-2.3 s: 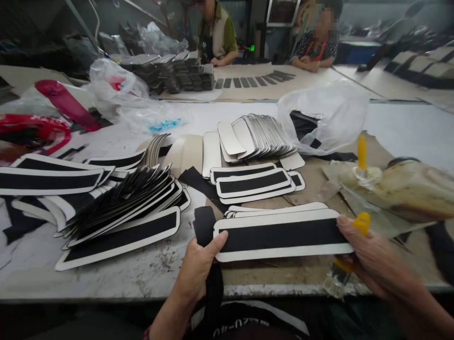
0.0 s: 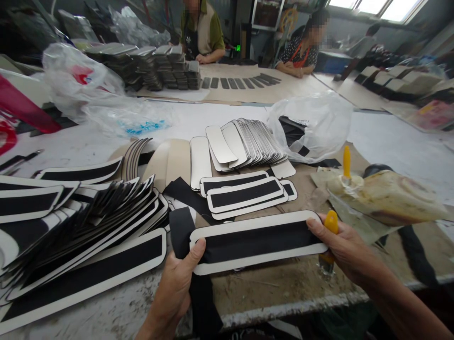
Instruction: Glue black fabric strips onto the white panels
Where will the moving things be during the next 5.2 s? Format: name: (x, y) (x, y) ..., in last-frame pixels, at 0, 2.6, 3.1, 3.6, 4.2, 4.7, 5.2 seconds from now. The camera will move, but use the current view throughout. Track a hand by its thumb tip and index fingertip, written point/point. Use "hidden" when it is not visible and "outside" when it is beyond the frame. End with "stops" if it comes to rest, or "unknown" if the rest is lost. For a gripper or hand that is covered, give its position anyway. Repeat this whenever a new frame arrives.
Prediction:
yellow-handled glue brush: (329, 240) (384, 169) (392, 180) (347, 207) (275, 250) (311, 245) (349, 240)
bunch of black fabric strips: (182, 236) hidden hidden (205, 238) (203, 239) (200, 236) (201, 236)
white panel with black strip: (258, 242) (237, 191) stops
right hand: (308, 223)/(304, 229) (368, 163)/(362, 170) (395, 171)/(381, 177) unknown

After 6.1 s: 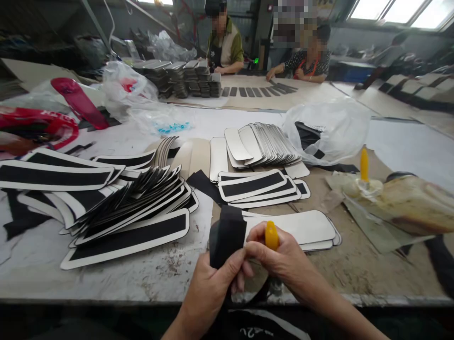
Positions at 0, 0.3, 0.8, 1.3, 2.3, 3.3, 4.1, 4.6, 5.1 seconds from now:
yellow-handled glue brush: (271, 242) (279, 254) (313, 264) (408, 247) (270, 223) (276, 223) (347, 225) (340, 215) (346, 218)
bunch of black fabric strips: (228, 238) (239, 246) (245, 260) (204, 247) (220, 219) stops
black fabric strip: hidden (251, 242) (286, 248) (363, 259) (271, 242) (278, 240) (272, 232) (274, 228) (278, 227)
left hand: (246, 249)/(251, 272) (256, 259)/(260, 280) (266, 281)/(269, 289) (225, 254)/(223, 265) (243, 233)/(238, 229) (242, 227)/(234, 228) (239, 227)/(228, 225) stops
right hand: (246, 243)/(253, 249) (253, 245)/(265, 259) (295, 235)/(293, 243) (353, 237)/(358, 250) (247, 228)/(252, 230) (256, 230)/(262, 229) (312, 222)/(318, 223) (316, 209)/(325, 213) (324, 209)/(327, 214)

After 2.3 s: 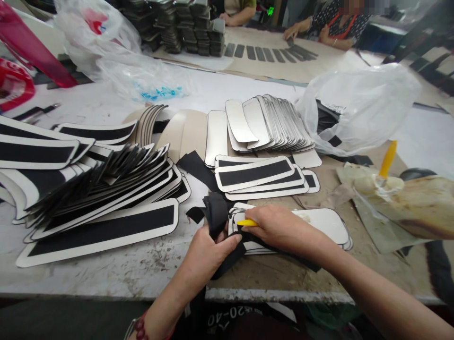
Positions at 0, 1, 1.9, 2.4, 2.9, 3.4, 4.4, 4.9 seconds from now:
yellow-handled glue brush: (273, 222) (280, 222) (361, 229) (355, 218) (366, 224) (411, 248) (399, 256) (404, 253)
bunch of black fabric strips: (215, 215) (211, 215) (211, 214) (211, 214) (212, 214) (197, 219) (198, 223) hidden
white rounded panel: (291, 228) (291, 228) (291, 228) (291, 228) (291, 228) (306, 233) (282, 239) (288, 240)
black fabric strip: (273, 246) (281, 243) (274, 231) (276, 226) (282, 226) (305, 229) (281, 236) (287, 238)
left hand: (241, 235)/(236, 228) (240, 225)/(231, 224) (237, 224)/(224, 218) (236, 223)/(222, 219) (238, 226)/(225, 220) (226, 225)/(220, 219) (229, 229)/(215, 215) unknown
right hand: (246, 226)/(250, 228) (256, 230)/(263, 227) (320, 223)/(325, 223) (328, 209)/(336, 213) (340, 211)/(340, 216) (372, 222)/(374, 227) (367, 232)/(363, 248) (372, 237)/(366, 244)

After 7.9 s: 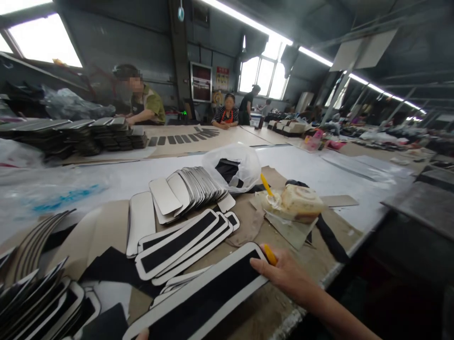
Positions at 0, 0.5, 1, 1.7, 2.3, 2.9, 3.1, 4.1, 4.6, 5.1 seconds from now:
yellow-handled glue brush: (271, 257) (266, 257) (272, 263) (265, 268) (269, 268) (268, 266) (268, 261) (240, 292) (224, 296) (250, 278)
bunch of black fabric strips: hidden hidden hidden outside outside outside outside outside (125, 334) (131, 326)
white rounded panel: (202, 300) (216, 285) (205, 308) (207, 308) (205, 304) (202, 307) (200, 308) (218, 339) (221, 330) (223, 322)
black fabric strip: (202, 301) (218, 286) (205, 308) (207, 307) (205, 303) (202, 305) (200, 307) (218, 339) (221, 329) (223, 320)
right hand: (252, 258)/(259, 267) (248, 260)/(255, 267) (248, 260)/(253, 267) (246, 260)/(243, 262) (248, 262)/(261, 269) (247, 257)/(259, 267) (250, 249)/(256, 260) (229, 321)/(239, 306) (224, 319)/(226, 310) (242, 310)/(253, 296)

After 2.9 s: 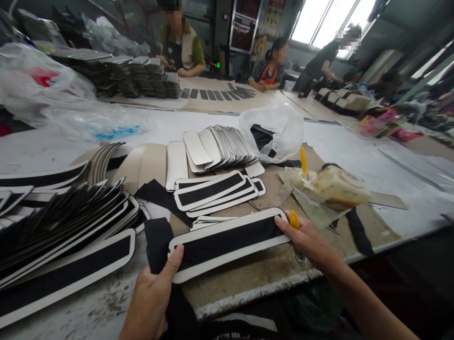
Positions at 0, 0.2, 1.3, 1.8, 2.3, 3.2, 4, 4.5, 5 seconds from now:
yellow-handled glue brush: (297, 232) (298, 228) (267, 243) (250, 242) (277, 236) (305, 244) (294, 230) (296, 232) (299, 233)
bunch of black fabric strips: (159, 246) (155, 245) (167, 244) (172, 240) (177, 236) (172, 249) (163, 242) (164, 239) (165, 243)
white rounded panel: (229, 243) (228, 243) (244, 268) (246, 263) (248, 259) (239, 249) (231, 241) (233, 237) (241, 237)
black fabric strip: (229, 242) (228, 242) (244, 268) (246, 263) (248, 258) (239, 248) (231, 240) (233, 236) (241, 237)
left hand: (181, 241)/(180, 240) (182, 240)/(180, 241) (189, 253)/(188, 243) unknown
right hand: (276, 218)/(284, 230) (282, 213)/(283, 224) (254, 260)/(264, 252) (248, 257)/(250, 252) (266, 256)/(278, 250) (289, 227)/(280, 229) (274, 217)/(281, 229) (274, 221)/(284, 233) (278, 222)/(288, 234)

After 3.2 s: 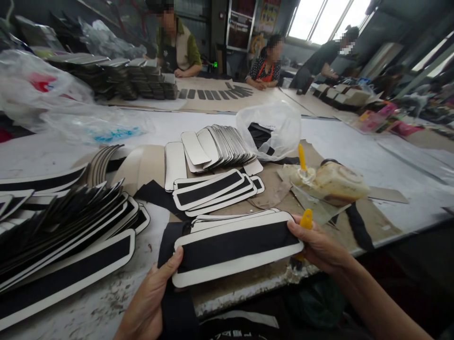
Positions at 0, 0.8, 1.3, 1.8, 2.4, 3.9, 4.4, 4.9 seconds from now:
yellow-handled glue brush: (302, 240) (292, 226) (294, 228) (297, 229) (297, 232) (256, 180) (276, 173) (254, 182)
bunch of black fabric strips: (171, 247) (162, 241) (163, 238) (164, 242) (166, 242) (148, 195) (153, 216) (158, 203)
white rounded panel: (238, 246) (229, 239) (231, 235) (239, 235) (234, 240) (212, 194) stops
black fabric strip: (238, 245) (229, 238) (231, 234) (239, 234) (234, 240) (212, 193) stops
left hand: (188, 247)/(186, 242) (185, 241)/(184, 236) (184, 239)/(185, 236) (189, 244)/(191, 242) (193, 247)/(190, 238) (168, 197)/(167, 209) (180, 214)/(176, 224) (181, 204)/(178, 211)
right hand: (286, 223)/(278, 226) (272, 214)/(280, 225) (272, 217)/(282, 230) (276, 218)/(287, 230) (281, 218)/(286, 230) (246, 176)/(254, 182) (263, 170)/(268, 181) (245, 181)/(251, 183)

